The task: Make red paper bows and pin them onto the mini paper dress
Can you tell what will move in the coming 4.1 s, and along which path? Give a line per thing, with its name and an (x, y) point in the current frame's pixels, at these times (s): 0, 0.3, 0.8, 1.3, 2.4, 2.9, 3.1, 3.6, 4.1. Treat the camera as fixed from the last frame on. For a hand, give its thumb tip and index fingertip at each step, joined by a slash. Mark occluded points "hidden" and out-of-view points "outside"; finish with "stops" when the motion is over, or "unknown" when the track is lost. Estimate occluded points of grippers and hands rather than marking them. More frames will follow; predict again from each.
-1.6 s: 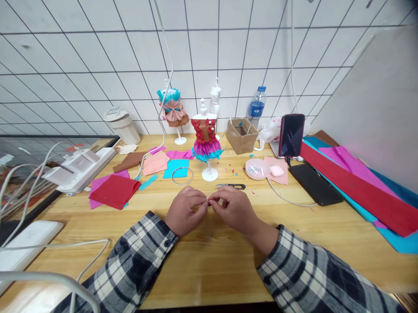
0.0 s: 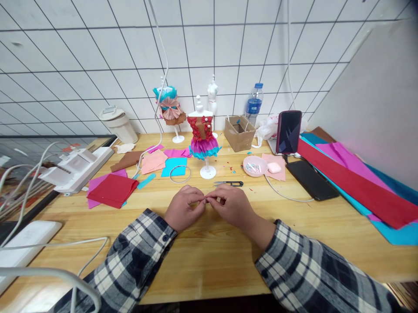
right hand: (210, 200)/(206, 200) (211, 195)/(211, 197) (254, 129)/(253, 129) (252, 122)/(249, 119) (253, 164)/(251, 163) (214, 197)/(213, 197) (213, 199)/(212, 199) (211, 203)/(209, 198) (215, 195)/(211, 195)

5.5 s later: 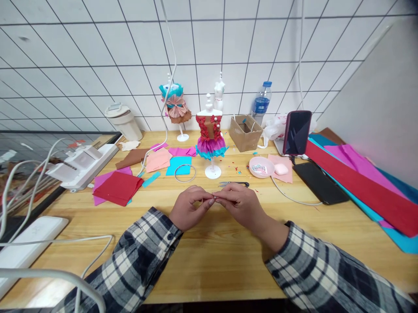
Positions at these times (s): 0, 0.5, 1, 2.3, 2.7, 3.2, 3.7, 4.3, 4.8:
mini mannequin with red, magenta and blue paper dress: (210, 138) (210, 138) (210, 138) (210, 138) (210, 138) (210, 138) (210, 138) (212, 142) (220, 145)
small white pearl bead: (215, 197) (215, 197) (215, 197) (215, 197) (215, 200) hidden hidden (228, 125) (230, 123)
left hand: (215, 200)/(216, 201) (215, 199)/(215, 201) (214, 199)/(215, 201) (212, 202)/(216, 201) (213, 203)/(216, 204) (215, 205)/(215, 207) (211, 200)/(206, 198) (215, 166)/(217, 168) (214, 169)/(216, 175)
right hand: (218, 199)/(212, 196) (219, 200)/(212, 197) (221, 199)/(216, 198) (217, 198)/(216, 197) (217, 202)/(218, 201) (217, 205)/(218, 204) (217, 198)/(219, 198) (231, 128)/(230, 126) (236, 122)/(234, 124)

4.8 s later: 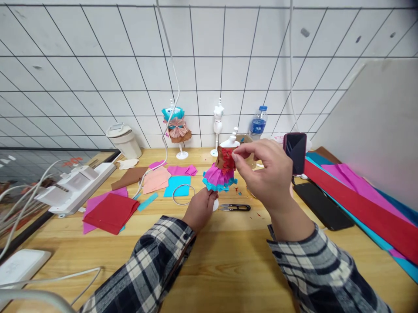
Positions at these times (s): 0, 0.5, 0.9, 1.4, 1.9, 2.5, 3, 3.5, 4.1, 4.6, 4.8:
mini mannequin with red, magenta and blue paper dress: (222, 170) (223, 172) (223, 172) (222, 172) (211, 170) stops
thin white tape roll: (184, 194) (184, 194) (184, 194) (184, 194) (184, 194) (184, 194) (186, 195) (214, 230) (213, 217) (207, 220) (210, 219)
small white pearl bead: (233, 154) (232, 154) (223, 153) (213, 153) (202, 152) stops
left hand: (215, 192)/(217, 197) (215, 194)/(216, 198) (214, 194)/(216, 196) (212, 192)/(214, 195) (211, 191)/(215, 192) (205, 195)/(203, 189) (187, 204)/(185, 205) (217, 227)/(214, 230) (218, 230)/(219, 227) (218, 229)/(218, 224) (218, 229)/(218, 228)
right hand: (239, 154)/(237, 156) (239, 154)/(236, 155) (239, 155)/(236, 155) (239, 157)/(235, 157) (256, 151)/(254, 144) (264, 181)/(267, 183) (252, 185)/(248, 186) (225, 223)/(215, 214) (225, 223)/(220, 214) (223, 225)/(222, 225) (226, 222)/(222, 213)

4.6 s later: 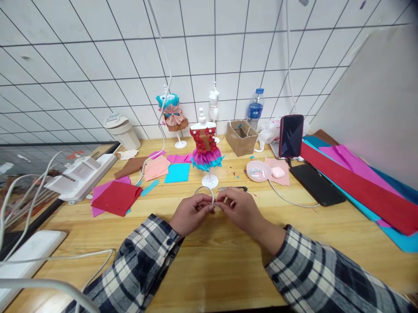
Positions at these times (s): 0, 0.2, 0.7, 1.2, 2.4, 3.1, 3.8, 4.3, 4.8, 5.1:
thin white tape roll: (204, 199) (207, 198) (208, 200) (211, 197) (183, 183) stops
left hand: (215, 207)/(215, 204) (214, 207)/(215, 207) (211, 207)/(213, 208) (209, 203)/(212, 206) (213, 206)/(213, 209) (211, 202)/(216, 203) (211, 201)/(211, 205) (207, 201)/(210, 202) (210, 204)/(211, 205) (211, 204)/(212, 206)
right hand: (219, 203)/(218, 203) (222, 200)/(218, 192) (220, 202)/(218, 203) (217, 204)/(214, 204) (217, 205)/(217, 208) (218, 203)/(215, 203) (217, 203)/(214, 203) (218, 204)/(211, 200) (217, 205)/(213, 204) (218, 204)/(216, 205)

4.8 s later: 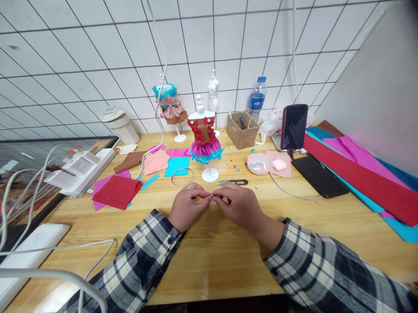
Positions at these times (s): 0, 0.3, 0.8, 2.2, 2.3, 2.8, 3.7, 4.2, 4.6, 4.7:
right hand: (217, 198)/(213, 196) (218, 196)/(215, 197) (217, 197)/(214, 195) (217, 198)/(214, 199) (217, 197)/(214, 199) (216, 198)/(211, 196) (236, 165)/(234, 165) (247, 120)/(245, 120) (261, 141)/(260, 139) (260, 150)/(259, 149)

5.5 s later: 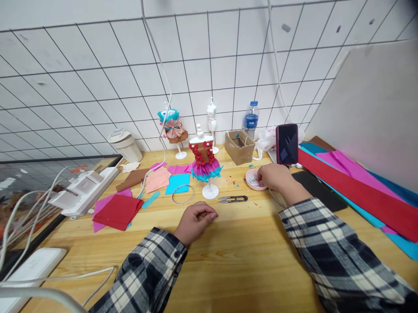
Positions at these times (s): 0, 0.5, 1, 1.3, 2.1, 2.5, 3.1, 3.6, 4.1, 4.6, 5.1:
left hand: (217, 214)/(216, 218) (217, 214)/(216, 217) (212, 211)/(213, 213) (212, 212)/(215, 214) (213, 213)/(215, 215) (214, 213)/(213, 216) (215, 214)/(220, 212) (214, 214)/(217, 215) (214, 214)/(214, 217) (213, 213)/(212, 209) (215, 215)/(215, 220)
right hand: (263, 183)/(261, 179) (264, 178)/(262, 176) (220, 206)/(219, 204) (217, 211)/(217, 209) (215, 213)/(217, 212) (214, 214)/(217, 213) (216, 209)/(217, 209) (215, 210)/(214, 210) (215, 210)/(214, 212) (215, 212)/(215, 214) (217, 214)/(213, 212)

